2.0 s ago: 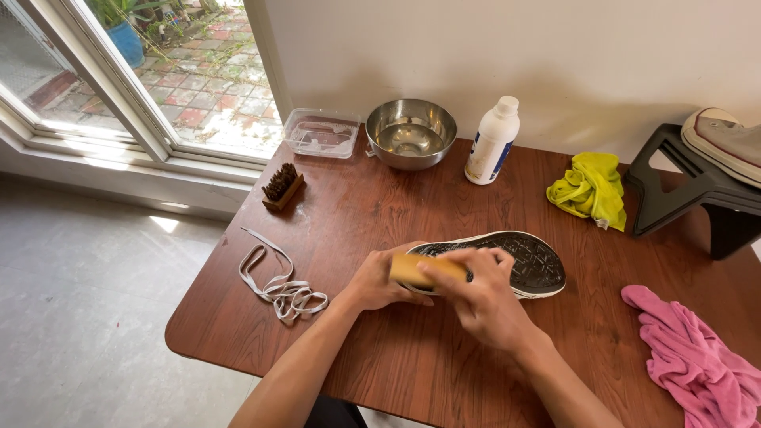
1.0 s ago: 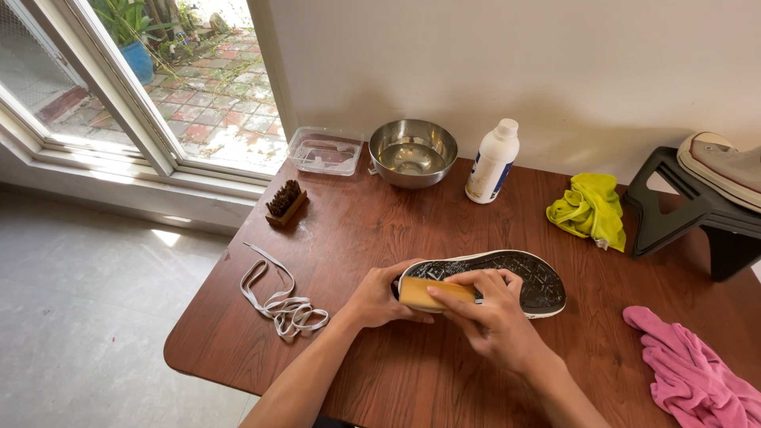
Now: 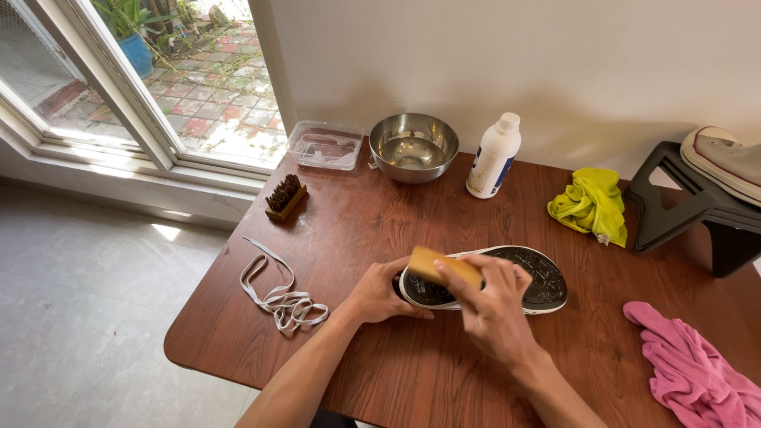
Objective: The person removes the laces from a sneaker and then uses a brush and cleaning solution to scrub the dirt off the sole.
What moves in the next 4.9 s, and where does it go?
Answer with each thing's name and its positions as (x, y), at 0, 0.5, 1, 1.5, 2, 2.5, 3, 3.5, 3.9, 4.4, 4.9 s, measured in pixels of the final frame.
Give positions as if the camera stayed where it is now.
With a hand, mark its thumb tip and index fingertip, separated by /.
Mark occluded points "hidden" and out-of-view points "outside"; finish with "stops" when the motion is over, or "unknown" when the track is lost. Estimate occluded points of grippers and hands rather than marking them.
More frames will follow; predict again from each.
wooden brush with blue bristles: (445, 269) (461, 258) (460, 256) (437, 271) (427, 286) (448, 260) (436, 274) (475, 276) (447, 269) (462, 263) (519, 250)
right hand: (459, 289)/(436, 265) (467, 276)/(455, 257) (466, 275)/(454, 256) (447, 292)/(429, 267) (437, 303)/(420, 284) (452, 281)/(439, 260) (442, 295)/(428, 277) (489, 293)/(472, 271) (460, 289)/(442, 262) (471, 283)/(456, 256) (529, 268)/(515, 239)

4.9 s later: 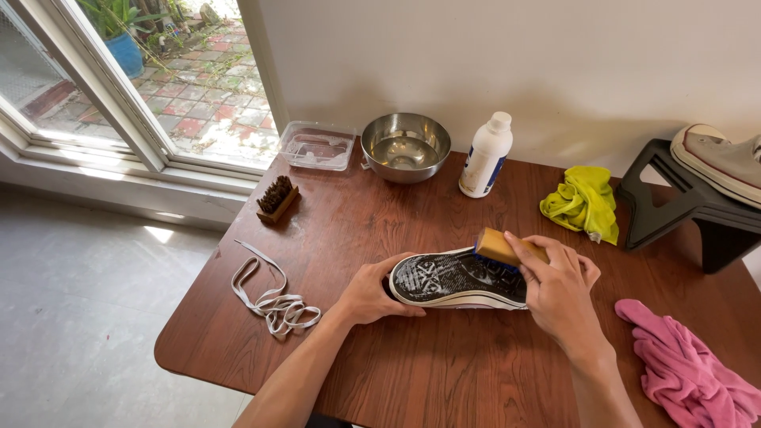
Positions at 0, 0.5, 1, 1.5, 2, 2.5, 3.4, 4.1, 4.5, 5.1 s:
wooden brush with blue bristles: (511, 250) (440, 269) (427, 270) (449, 255) (447, 256) (445, 258) (422, 273) (441, 256) (425, 274) (467, 272)
right hand: (521, 267)/(507, 239) (448, 286)/(429, 264) (433, 290)/(420, 262) (452, 272)/(442, 246) (446, 275)/(448, 249) (446, 276)/(446, 253) (424, 296)/(419, 273) (439, 281)/(435, 260) (430, 294)/(424, 273) (473, 288)/(460, 264)

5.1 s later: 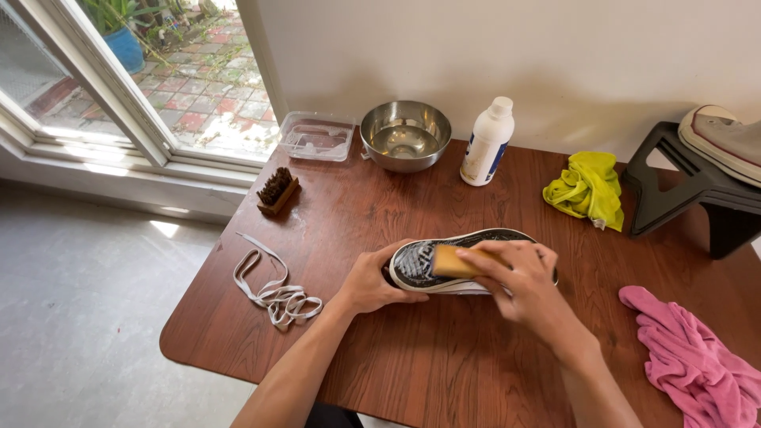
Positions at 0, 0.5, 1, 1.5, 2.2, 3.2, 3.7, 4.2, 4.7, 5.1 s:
wooden brush with blue bristles: (468, 262) (436, 272) (443, 284) (424, 273) (461, 248) (458, 246) (449, 250) (454, 250) (447, 262) (454, 246)
left hand: (426, 299)/(421, 241) (424, 306)/(420, 250) (423, 305)/(420, 248) (427, 308)/(424, 244) (428, 311)/(426, 249) (429, 317)/(428, 247) (431, 315)/(429, 246) (432, 313)/(428, 247) (431, 303)/(423, 245) (431, 304)/(426, 249)
right hand: (474, 278)/(461, 254) (464, 292)/(426, 266) (451, 297)/(432, 283) (429, 292)/(420, 269) (460, 271)/(461, 239) (456, 270)/(455, 245) (450, 275)/(445, 248) (454, 275)/(450, 246) (454, 282)/(445, 258) (457, 270)/(452, 243)

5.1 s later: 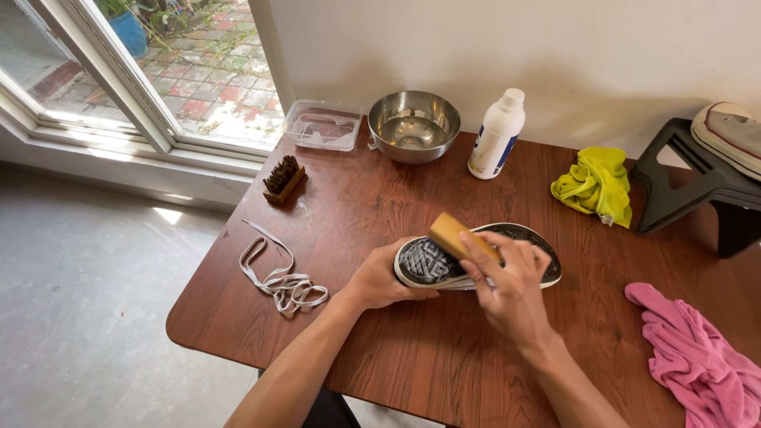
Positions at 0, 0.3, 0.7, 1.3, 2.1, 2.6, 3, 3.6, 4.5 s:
wooden brush with blue bristles: (463, 240) (447, 248) (451, 249) (464, 242) (477, 255) (463, 259) (455, 245) (463, 241) (435, 257)
left hand: (438, 298)/(433, 242) (434, 303)/(433, 253) (438, 305)/(437, 254) (440, 306)/(442, 241) (438, 292)/(431, 238) (439, 292)/(431, 240) (438, 300)/(435, 248) (439, 307)/(437, 250) (441, 304)/(430, 260)
right hand: (465, 264)/(461, 237) (452, 270)/(445, 243) (455, 273)/(452, 243) (465, 267)/(463, 236) (488, 270)/(472, 250) (480, 274)/(458, 256) (471, 263)/(446, 240) (465, 262)/(459, 240) (441, 280)/(428, 263)

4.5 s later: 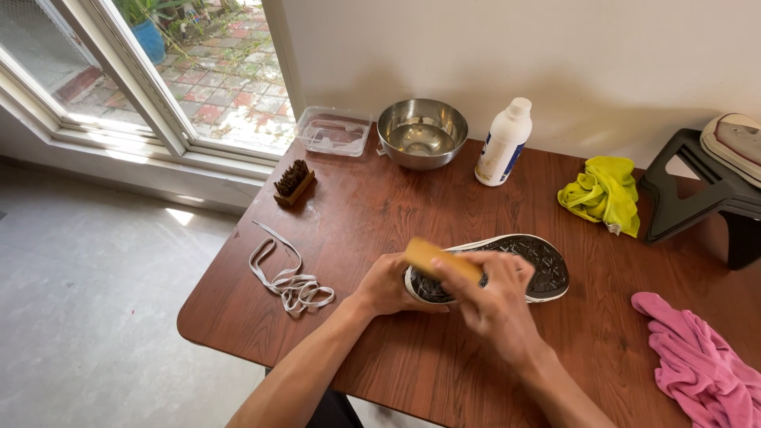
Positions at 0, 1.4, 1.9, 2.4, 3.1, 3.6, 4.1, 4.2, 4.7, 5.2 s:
wooden brush with blue bristles: (441, 263) (510, 249) (529, 244) (524, 240) (529, 244) (525, 250) (505, 258) (526, 250) (556, 245) (512, 251)
left hand: (446, 310)/(436, 266) (439, 304)/(436, 249) stops
right hand: (447, 285)/(434, 268) (525, 270)/(509, 238) (532, 264)/(525, 229) (528, 255)/(525, 227) (529, 260)/(532, 231) (522, 268)/(526, 237) (504, 278)/(504, 244) (523, 268)/(529, 235) (552, 259)/(563, 229) (510, 267)/(513, 235)

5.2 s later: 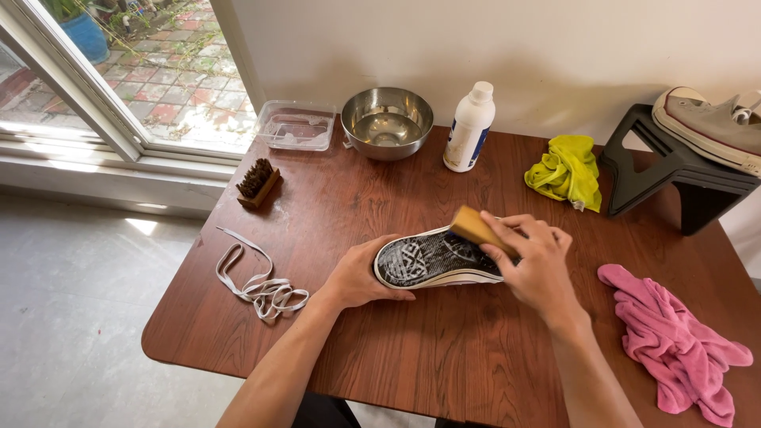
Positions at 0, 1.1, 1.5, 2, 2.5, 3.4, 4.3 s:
wooden brush with blue bristles: (483, 233) (534, 232) (520, 232) (513, 247) (525, 251) (494, 255) (523, 258)
right hand: (483, 249)/(484, 217) (534, 247)/(547, 221) (515, 244)/(527, 218) (515, 267)/(514, 232) (534, 273)/(528, 239) (497, 279)/(493, 241) (521, 280)/(524, 250)

